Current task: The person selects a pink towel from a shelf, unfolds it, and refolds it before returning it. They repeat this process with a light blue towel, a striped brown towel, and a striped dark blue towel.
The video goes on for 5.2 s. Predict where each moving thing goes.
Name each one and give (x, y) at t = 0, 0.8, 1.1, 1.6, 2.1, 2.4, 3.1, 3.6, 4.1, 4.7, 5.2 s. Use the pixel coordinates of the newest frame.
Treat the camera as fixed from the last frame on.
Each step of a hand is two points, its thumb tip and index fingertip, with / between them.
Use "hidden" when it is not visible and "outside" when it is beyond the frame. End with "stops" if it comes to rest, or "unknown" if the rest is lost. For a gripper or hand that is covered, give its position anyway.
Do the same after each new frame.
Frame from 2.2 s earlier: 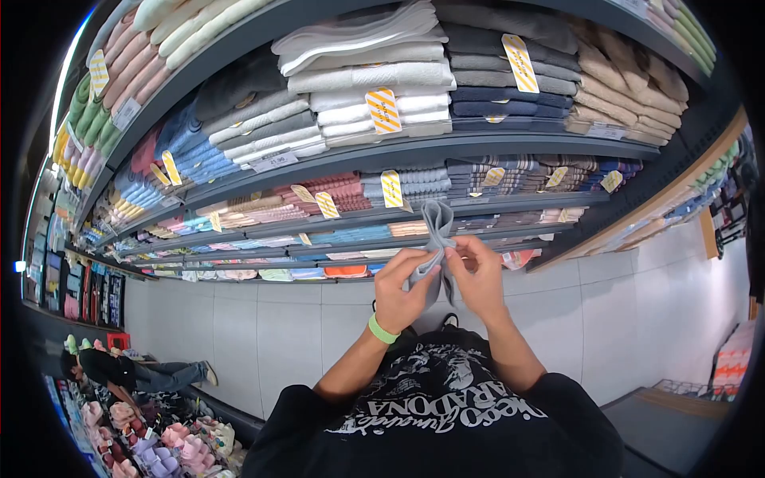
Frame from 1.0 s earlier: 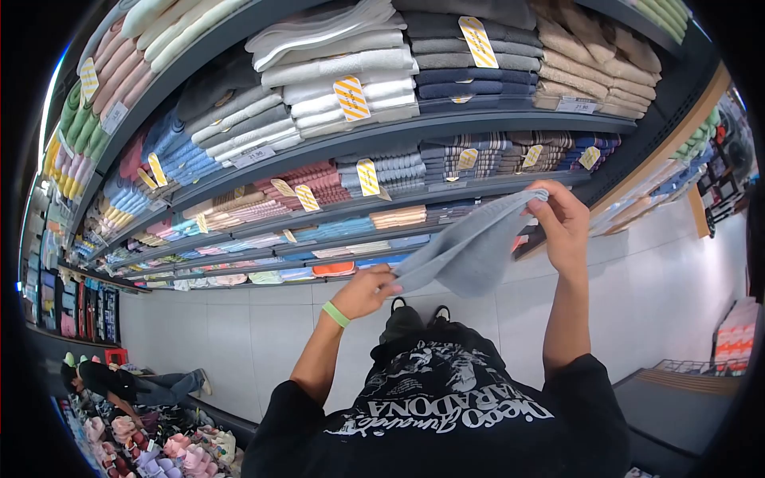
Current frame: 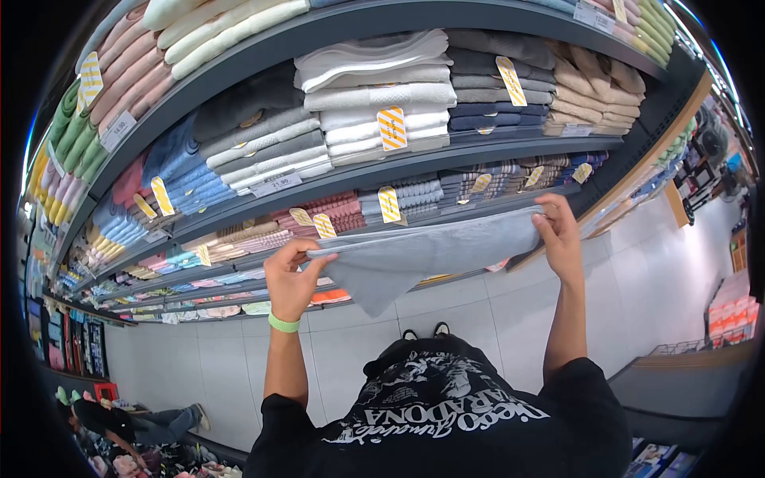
light blue ribbed towel: (424, 253) (390, 253) (403, 241) (419, 239) (433, 253) (426, 260) (432, 261) (431, 279) (431, 271) (427, 263) (416, 295)
left hand: (330, 258)/(320, 251) (312, 246)/(302, 240) (323, 239)/(313, 234) (338, 231)/(328, 229) (345, 238)/(332, 237) (350, 246)/(339, 239) (394, 262)/(392, 259) (426, 280)/(422, 270) (426, 275)/(421, 263) (423, 276)/(419, 257) (409, 274)/(421, 267)
right hand: (540, 215)/(537, 206) (500, 235)/(498, 229) (501, 217)/(497, 212) (514, 216)/(512, 210) (522, 234)/(521, 232) (514, 235)/(514, 231) (473, 252)/(474, 251) (436, 279)/(440, 276) (435, 279)/(438, 272) (435, 279)/(432, 267) (440, 282)/(431, 259)

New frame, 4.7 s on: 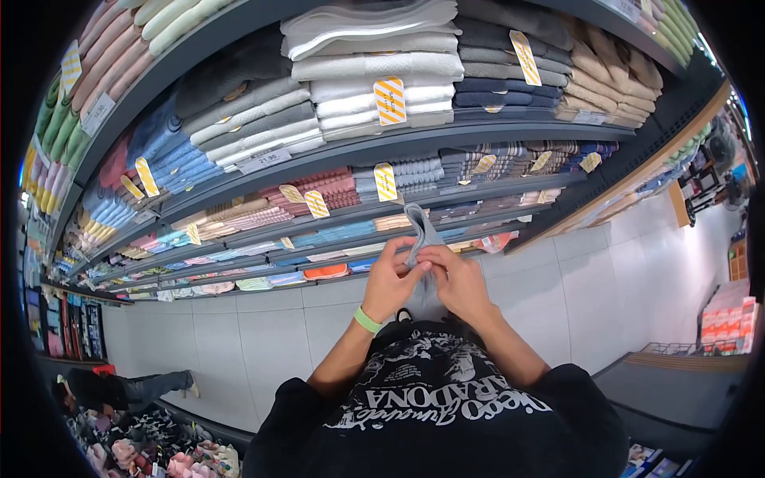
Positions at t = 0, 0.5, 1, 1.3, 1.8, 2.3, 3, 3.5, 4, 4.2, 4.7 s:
light blue ribbed towel: (423, 249) (410, 284) (407, 292) (434, 278) (419, 278) (424, 256) (427, 240) (440, 255) (440, 256) (428, 261) (412, 253)
left hand: (419, 262)/(415, 242) (403, 261)/(416, 254) (372, 232)/(391, 224) (424, 257)/(447, 257) (400, 254)/(424, 258) (396, 245)/(395, 229) (396, 255)/(396, 237) (402, 232)/(401, 219) (389, 257)/(411, 247) (386, 247)/(407, 242) (379, 246)/(406, 235)
right hand: (431, 266)/(429, 253) (437, 271)/(428, 245) (419, 287)/(409, 275) (440, 207)/(431, 212) (475, 250)/(446, 255) (456, 246)/(453, 236) (459, 251)/(463, 232) (477, 220)/(472, 212) (473, 218)/(467, 219) (460, 226)/(454, 231) (463, 244)/(467, 238)

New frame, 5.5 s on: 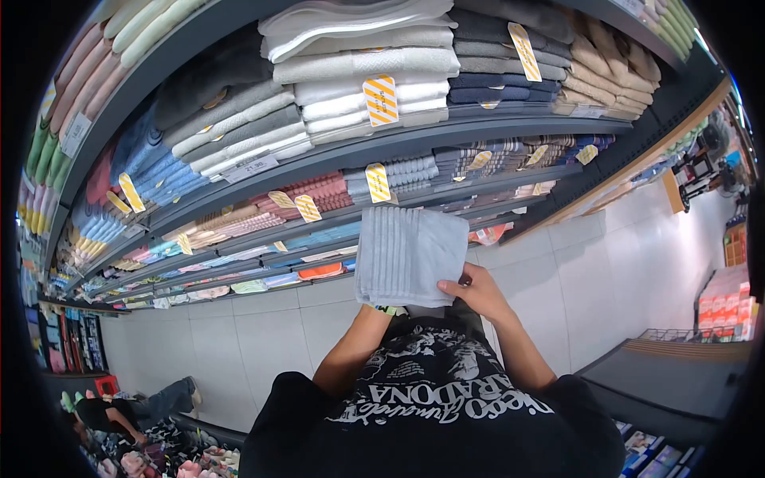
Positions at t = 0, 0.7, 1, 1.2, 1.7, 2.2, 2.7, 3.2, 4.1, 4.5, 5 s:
light blue ribbed towel: (411, 256) (444, 256) (444, 255) (444, 255) (406, 253) (405, 247) (411, 249) (391, 183) (390, 167) stops
left hand: (383, 244)/(405, 233) (386, 245)/(395, 242) (396, 254)/(404, 254) (406, 265)/(412, 264) (377, 251)/(407, 244) (353, 245)/(380, 227) (355, 247)/(380, 237) (347, 170)/(353, 160) (361, 165)/(357, 155) (355, 176)/(357, 171) (353, 173)/(354, 166)
right hand: (442, 287)/(445, 267) (470, 253)/(466, 246) (470, 251)/(467, 241) (470, 252)/(467, 240) (454, 282)/(429, 272) (467, 254)/(452, 246) (440, 262)/(441, 237) (420, 165)/(420, 143) (418, 163)/(425, 142) (418, 180)/(431, 172) (421, 161)/(430, 153)

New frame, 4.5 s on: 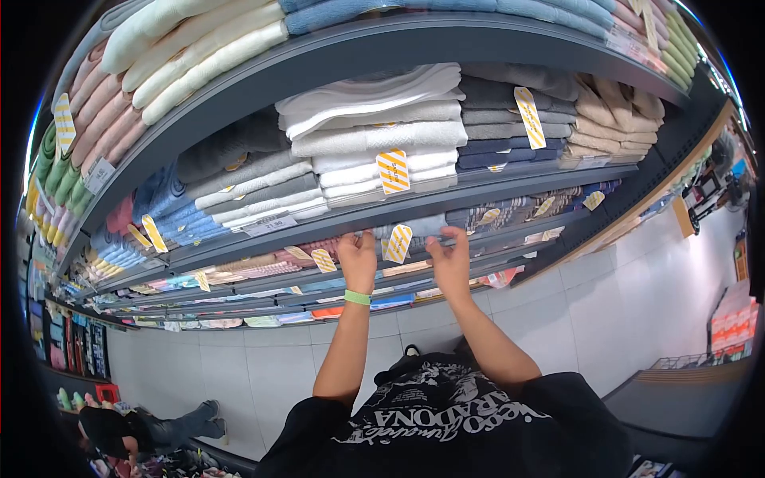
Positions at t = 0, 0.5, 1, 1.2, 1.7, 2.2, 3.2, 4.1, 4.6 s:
left hand: (370, 233)/(372, 229) (368, 232)/(368, 225) (373, 219)/(371, 211) (375, 233)/(369, 219) (425, 227)/(422, 210) (440, 223)/(434, 213) (515, 300)/(513, 290) (511, 272)/(513, 261) (492, 224)/(492, 214)
right hand: (429, 240)/(442, 231) (432, 222)/(441, 213) (419, 212)/(420, 196) (424, 218)/(431, 197) (451, 263)/(455, 237) (469, 264)/(467, 247) (532, 259)/(528, 250) (493, 210)/(496, 196) (501, 197)/(500, 191)

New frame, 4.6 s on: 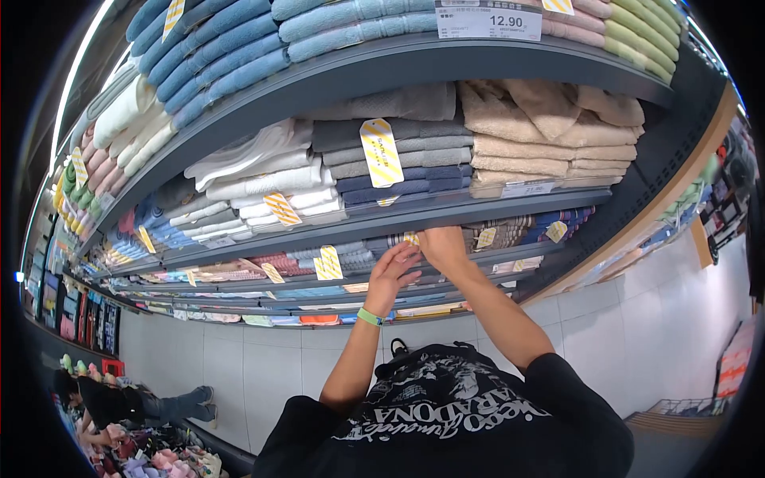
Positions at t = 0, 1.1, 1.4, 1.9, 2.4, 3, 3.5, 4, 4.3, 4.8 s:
striped slate-blue towel: (406, 237) (406, 270) (434, 297) (468, 311) (484, 315) (507, 311) (483, 307) (488, 334) (484, 341) (482, 335)
left hand: (401, 256)/(410, 245) (395, 267)/(407, 254) (425, 292)/(438, 281) (458, 299)/(455, 273) (476, 311)/(465, 276) (473, 321)/(468, 280) (467, 309)/(462, 296) (487, 319)/(483, 307) (472, 320)/(463, 334) (465, 319)/(470, 323)
right hand: (419, 228)/(422, 221) (433, 305)/(427, 288) (452, 337)/(446, 316) (475, 331)/(477, 285) (495, 332)/(490, 297) (532, 272)/(525, 265) (521, 268)/(515, 263) (501, 311)/(498, 300) (504, 313)/(504, 308) (489, 319)/(496, 309)

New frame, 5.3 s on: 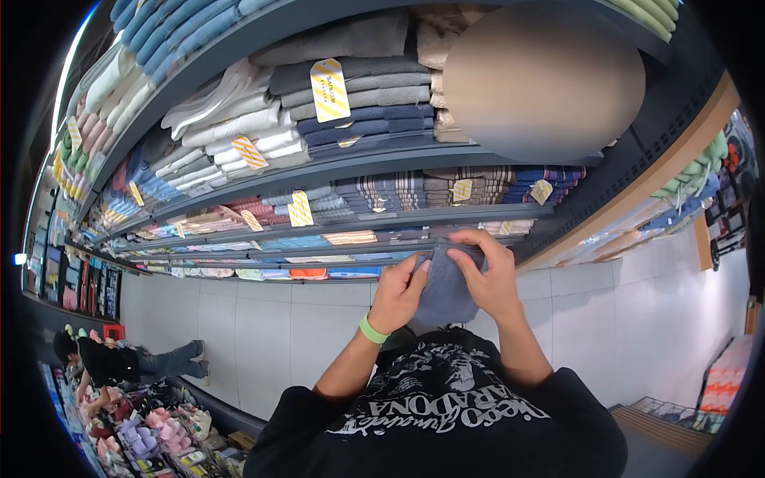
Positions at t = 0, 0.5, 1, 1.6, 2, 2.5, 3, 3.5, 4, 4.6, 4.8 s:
striped slate-blue towel: (446, 284) (440, 270) (445, 275) (442, 283) (444, 263) (420, 277) (450, 270) (432, 289) (431, 294) (418, 295) (416, 292)
left hand: (428, 266)/(431, 266) (423, 251)/(431, 255) (436, 257)/(437, 260) (427, 277)/(422, 263) (403, 269)/(404, 252) (358, 245)/(373, 244) (397, 278)/(423, 275) (394, 287)/(414, 286) (400, 288)/(403, 274) (380, 269)/(375, 270) (377, 265)/(378, 259)
right hand: (453, 256)/(456, 236) (457, 273)/(457, 260) (450, 272)/(459, 257) (450, 277)/(460, 261) (490, 268)/(499, 244) (453, 266)/(447, 239) (473, 209)/(469, 203) (463, 257)/(450, 252) (457, 284)/(453, 272) (471, 256)/(451, 253) (457, 273)/(443, 263)

